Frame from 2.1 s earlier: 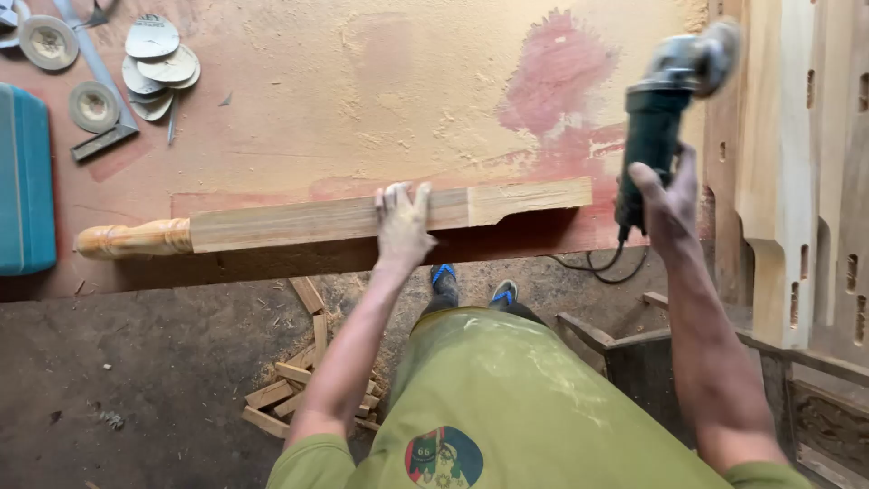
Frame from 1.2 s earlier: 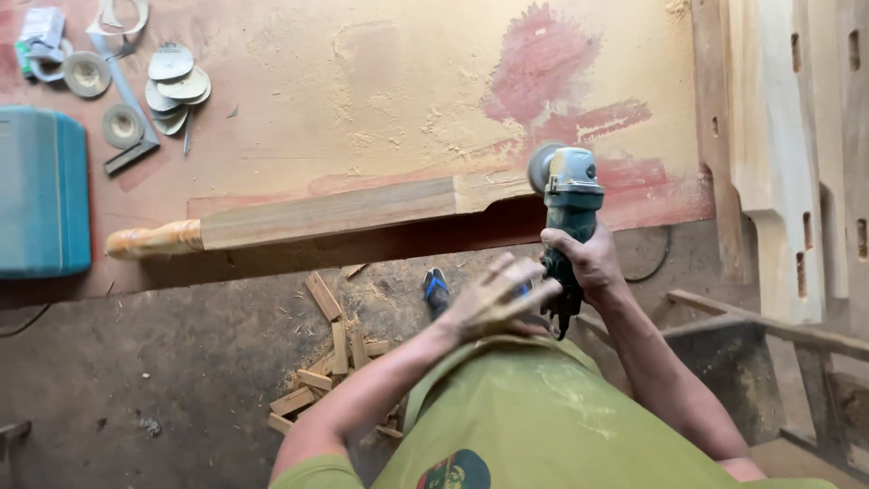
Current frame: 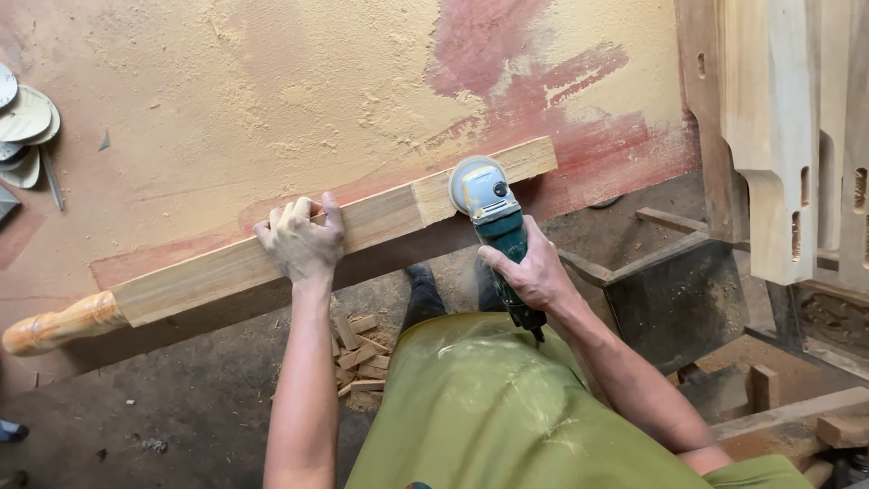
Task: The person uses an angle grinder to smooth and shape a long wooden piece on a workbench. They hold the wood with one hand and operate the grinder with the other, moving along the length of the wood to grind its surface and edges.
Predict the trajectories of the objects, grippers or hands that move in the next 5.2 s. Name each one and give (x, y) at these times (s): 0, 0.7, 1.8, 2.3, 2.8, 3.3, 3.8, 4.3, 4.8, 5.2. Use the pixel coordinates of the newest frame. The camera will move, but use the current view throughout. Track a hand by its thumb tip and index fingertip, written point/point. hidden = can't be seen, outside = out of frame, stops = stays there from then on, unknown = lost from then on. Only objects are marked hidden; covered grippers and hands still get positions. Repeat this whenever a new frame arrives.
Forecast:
green and silver angle grinder: (502, 234) (557, 221) (537, 227) (498, 237) (505, 231) (480, 231) (471, 231) (484, 228) (500, 226) (496, 229)
right hand: (477, 245)/(502, 230) (533, 225)/(555, 215) (519, 231)/(537, 225) (477, 244)/(498, 233) (485, 236)/(508, 226) (463, 240)/(480, 230) (453, 242)/(471, 229) (465, 238)/(486, 226) (483, 235)/(505, 223) (476, 238)/(496, 232)

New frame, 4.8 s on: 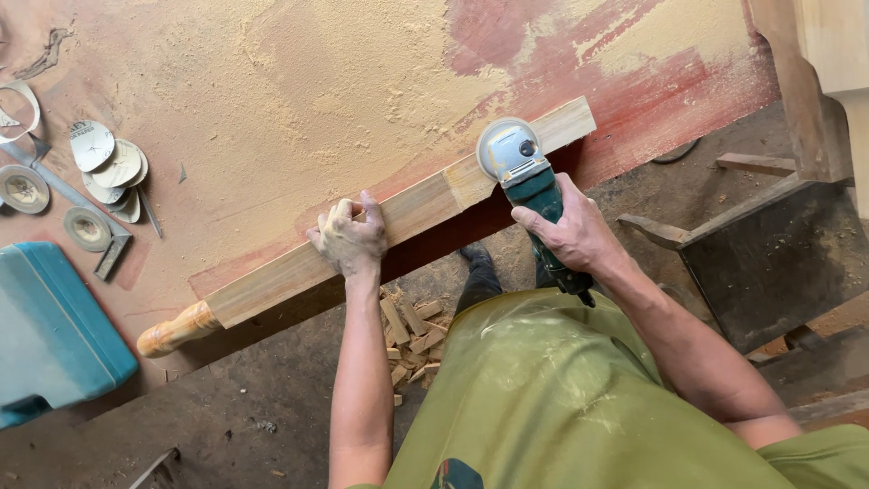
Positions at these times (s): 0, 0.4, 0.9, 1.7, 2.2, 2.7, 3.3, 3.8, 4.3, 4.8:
green and silver angle grinder: (534, 198) (529, 203) (503, 204) (516, 198) (538, 196) (508, 217) (518, 216) (543, 208) (513, 226) (514, 226)
right hand: (515, 210)/(539, 195) (508, 215)/(530, 205) (482, 217)/(506, 205) (494, 211)/(520, 196) (517, 208)/(541, 194) (490, 231)/(512, 220) (497, 230)/(522, 213) (523, 218)/(549, 203) (495, 239)/(518, 229) (498, 240)/(521, 227)

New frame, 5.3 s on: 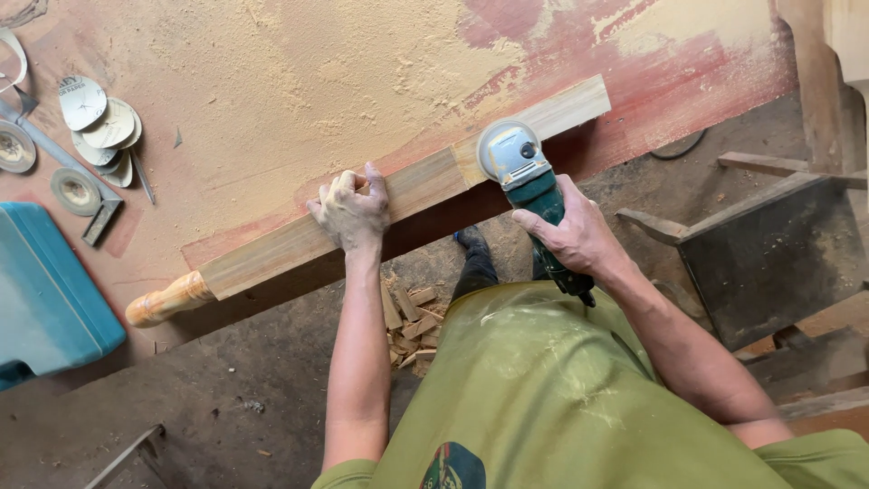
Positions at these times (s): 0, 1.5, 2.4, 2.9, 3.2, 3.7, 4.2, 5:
green and silver angle grinder: (535, 200) (521, 213) (565, 201) (532, 215) (523, 216) (527, 214) (545, 214) (528, 217)
right hand: (515, 213)/(541, 199) (499, 225)/(519, 210) (540, 210)/(567, 200) (508, 233)/(522, 214) (501, 235)/(517, 218) (504, 230)/(526, 214) (519, 225)/(546, 211) (506, 229)/(526, 213)

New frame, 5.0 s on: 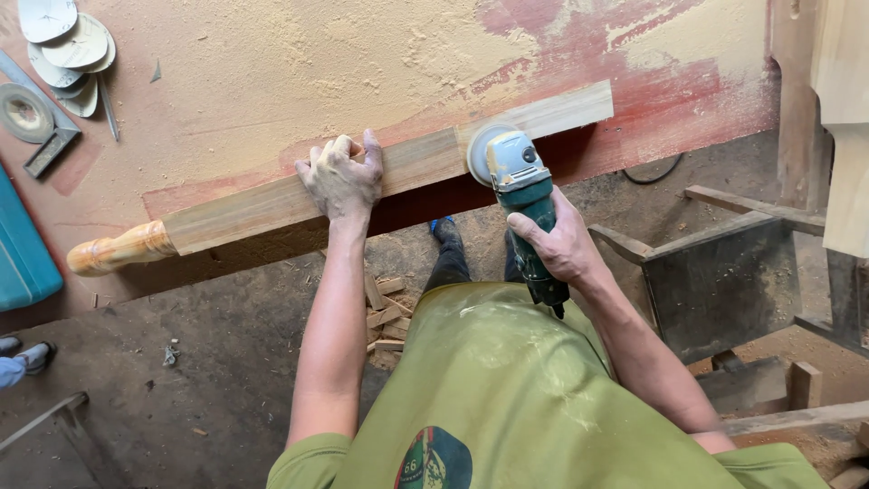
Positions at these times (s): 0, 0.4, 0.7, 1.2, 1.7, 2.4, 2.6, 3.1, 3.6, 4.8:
green and silver angle grinder: (524, 205) (520, 207) (525, 208) (541, 210) (548, 200) (510, 170) (510, 170) (520, 167) (548, 162) (515, 182)
right hand: (502, 214)/(521, 202) (498, 217)/(517, 205) (503, 218)/(527, 207) (519, 217)/(544, 204) (524, 204)/(545, 192) (484, 177)/(505, 171) (487, 173)/(511, 169) (500, 176)/(525, 168) (524, 166)/(551, 163) (493, 193)/(516, 186)

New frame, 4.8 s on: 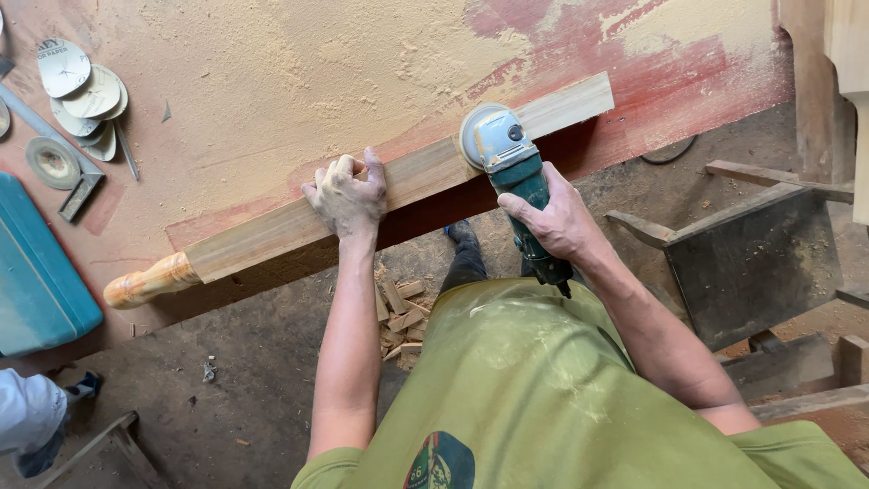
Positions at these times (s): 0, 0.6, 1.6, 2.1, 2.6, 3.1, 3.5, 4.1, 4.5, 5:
green and silver angle grinder: (519, 186) (532, 181) (519, 175) (514, 172) (523, 167) (554, 163) (587, 154) (623, 149) (652, 146) (619, 164)
right hand: (497, 200)/(520, 190) (514, 193)/(538, 180) (495, 186)/(518, 178) (491, 178)/(517, 174) (504, 178)/(529, 167) (533, 171)/(558, 161) (564, 157)/(587, 153) (598, 148)/(619, 146) (627, 142)/(650, 142) (596, 161)/(615, 157)

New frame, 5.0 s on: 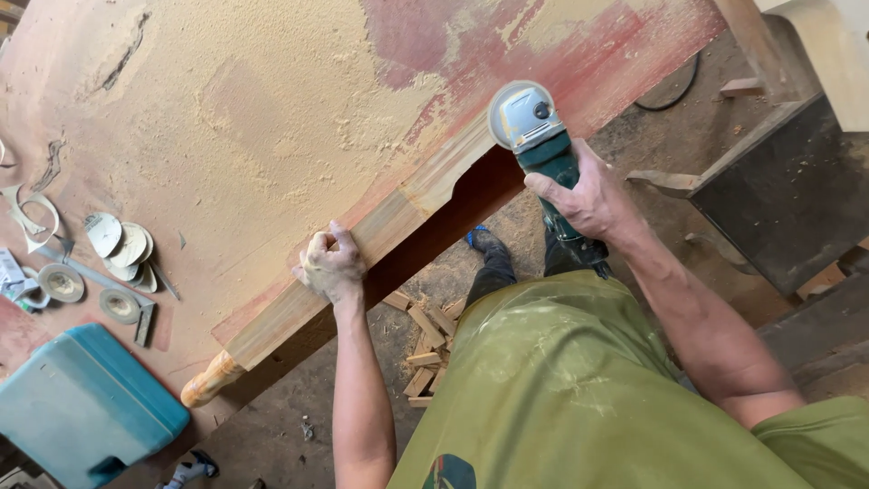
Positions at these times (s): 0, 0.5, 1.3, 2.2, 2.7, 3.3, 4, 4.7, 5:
green and silver angle grinder: (549, 164) (506, 205) (520, 203) (468, 205) (482, 194) (509, 176) (564, 147) (469, 201) (456, 205)
right hand: (521, 171)/(547, 157) (487, 219)/(513, 200) (500, 219)/(523, 195) (447, 226)/(473, 201) (466, 210)/(489, 188) (493, 192)/(515, 174) (536, 156)/(565, 140) (454, 220)/(477, 198) (437, 225)/(459, 203)

